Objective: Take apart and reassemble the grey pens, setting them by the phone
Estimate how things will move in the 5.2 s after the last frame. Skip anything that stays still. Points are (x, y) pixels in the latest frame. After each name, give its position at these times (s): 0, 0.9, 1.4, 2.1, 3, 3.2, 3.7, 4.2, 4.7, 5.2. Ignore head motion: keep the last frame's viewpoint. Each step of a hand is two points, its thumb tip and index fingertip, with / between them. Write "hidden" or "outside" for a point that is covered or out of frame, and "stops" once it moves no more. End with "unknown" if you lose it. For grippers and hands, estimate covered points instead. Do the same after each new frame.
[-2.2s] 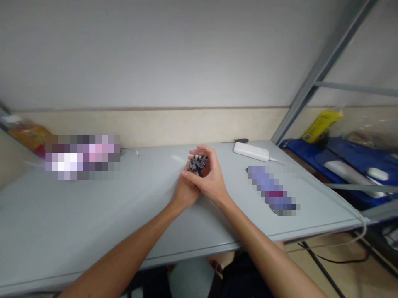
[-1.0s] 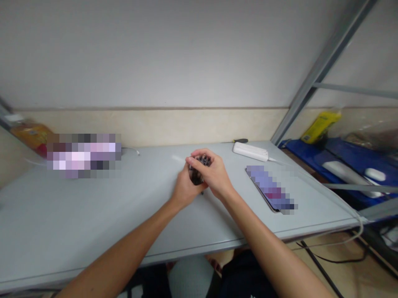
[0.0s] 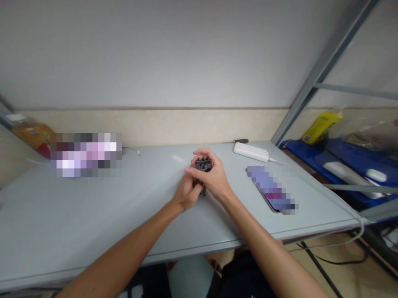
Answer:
bunch of grey pens: (201, 171) (194, 169) (148, 177) (135, 183) (142, 180) (140, 182) (134, 183) stops
left hand: (203, 181)/(210, 167) (197, 180)/(200, 177) (153, 182)/(149, 182) (156, 177)/(137, 166) (158, 178)/(146, 165) (157, 177)/(146, 165) (159, 180)/(155, 179) (160, 181)/(157, 180) (159, 180)/(157, 179) (168, 185)/(167, 185)
right hand: (185, 170)/(193, 155) (188, 166)/(197, 151) (189, 177)/(192, 167) (194, 175)/(197, 165) (193, 178)/(193, 168) (193, 178)/(194, 169) (193, 177)/(194, 169) (194, 177)/(195, 169) (194, 177)/(194, 170) (192, 178)/(192, 174)

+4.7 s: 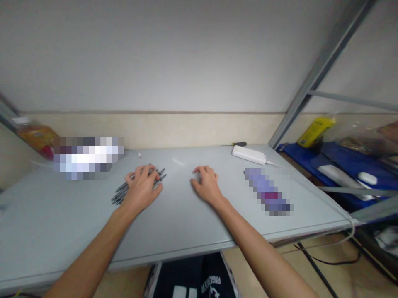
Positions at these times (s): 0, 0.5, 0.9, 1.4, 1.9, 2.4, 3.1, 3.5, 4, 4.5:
grey click pen: hidden (162, 188) (179, 192) (194, 182) (198, 182) (205, 191) (201, 173) (197, 179) (199, 177) (200, 173)
left hand: (160, 182)/(158, 181) (168, 187)/(167, 187) (188, 190)/(186, 190) (186, 185)/(188, 183) (193, 181)/(190, 184) (202, 183)/(201, 187) (200, 178)/(202, 175) (193, 175)/(192, 187) (188, 170)/(185, 177) (187, 167)/(183, 174)
right hand: (193, 180)/(193, 172) (191, 180)/(191, 176) (186, 189)/(185, 190) (205, 182)/(204, 183) (205, 191)/(203, 189) (204, 197)/(214, 199) (208, 175)/(209, 177) (200, 182)/(204, 180) (203, 180)/(206, 174) (208, 174)/(207, 169)

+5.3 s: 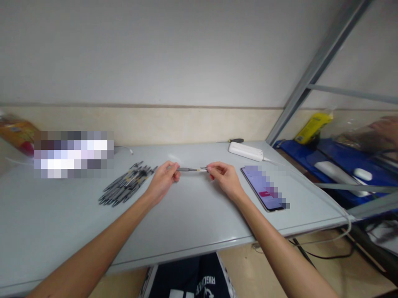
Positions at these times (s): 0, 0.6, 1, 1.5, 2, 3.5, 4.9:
left hand: (180, 162)/(179, 168) (179, 163)/(178, 173) (170, 162)/(170, 173) (168, 160)/(167, 173) (169, 160)/(168, 173) (184, 168)/(179, 169) (181, 167)/(177, 167)
right hand: (207, 168)/(206, 168) (210, 167)/(211, 164) (213, 164)/(214, 163) (220, 160)/(220, 160) (218, 160)/(218, 161) (212, 162)/(209, 171) (208, 166)/(206, 168)

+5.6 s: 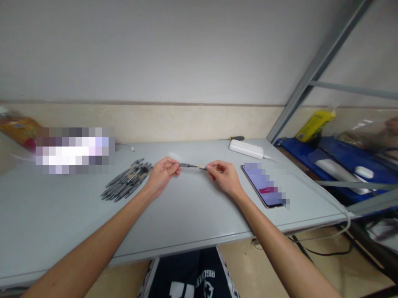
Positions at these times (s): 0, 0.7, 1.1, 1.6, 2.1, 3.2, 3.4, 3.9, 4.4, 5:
grey click pen: (194, 167) (197, 168) (197, 172) (197, 170) (196, 174) (200, 174) (214, 166) (217, 167) (221, 166) (223, 164)
left hand: (182, 165)/(177, 164) (185, 167)/(183, 166) (186, 171)/(189, 173) (183, 170)/(184, 176) (184, 173)/(184, 177) (192, 185)/(190, 182) (193, 186)/(189, 181) (189, 179)/(185, 178) (189, 180)/(184, 180) (188, 179)/(184, 181)
right hand: (207, 166)/(206, 169) (208, 164)/(211, 175) (206, 168)/(210, 181) (202, 174)/(203, 170) (203, 171)/(216, 182) (208, 165)/(206, 166) (224, 155)/(219, 156) (224, 137)/(224, 156) (225, 133)/(229, 150) (229, 134)/(232, 150)

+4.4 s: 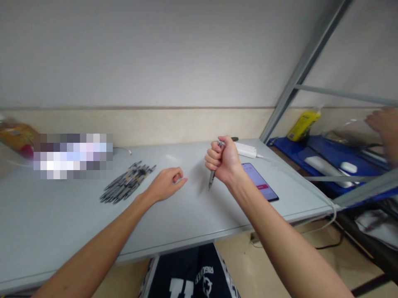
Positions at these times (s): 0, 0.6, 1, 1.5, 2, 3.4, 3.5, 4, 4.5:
grey click pen: (215, 166) (218, 164) (217, 165) (216, 165) (216, 163) (211, 169) (213, 173) (231, 181) (248, 188)
left hand: (186, 180)/(182, 181) (186, 180)/(181, 181) (186, 180)/(182, 182) (184, 180)/(182, 182) (183, 180)/(182, 182) (175, 170)/(176, 171) stops
right hand: (218, 134)/(223, 150) (222, 135)/(225, 150) (222, 137)/(223, 152) (224, 138)/(225, 152) (224, 137)/(224, 150) (205, 152)/(203, 153) (204, 160)/(205, 159) (228, 169)/(227, 167) (221, 174)/(220, 170)

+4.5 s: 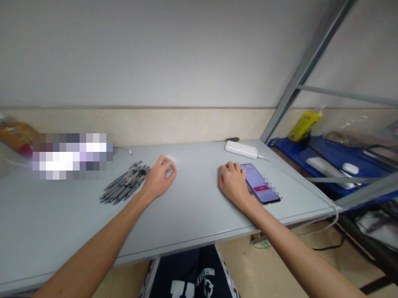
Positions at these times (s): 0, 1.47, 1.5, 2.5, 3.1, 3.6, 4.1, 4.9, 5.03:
grey click pen: (249, 189) (242, 179) stops
grey click pen: hidden (155, 182) (158, 183) (191, 172) (197, 180) (195, 188) (191, 185) (193, 176) (196, 175)
left hand: (174, 170)/(175, 171) (173, 174)/(180, 173) (176, 173)/(182, 173) (185, 174)/(187, 171) (195, 182)/(195, 183) (185, 185)/(187, 188) (181, 185)/(183, 188) (193, 180)/(192, 176) (193, 178)/(194, 176)
right hand: (222, 174)/(221, 171) (208, 177)/(206, 173) (208, 177)/(206, 173) (210, 171)/(210, 183) (202, 182)/(202, 183) (194, 190)/(198, 194) (193, 187)/(196, 189) (197, 178)/(201, 178) (199, 177)/(203, 177)

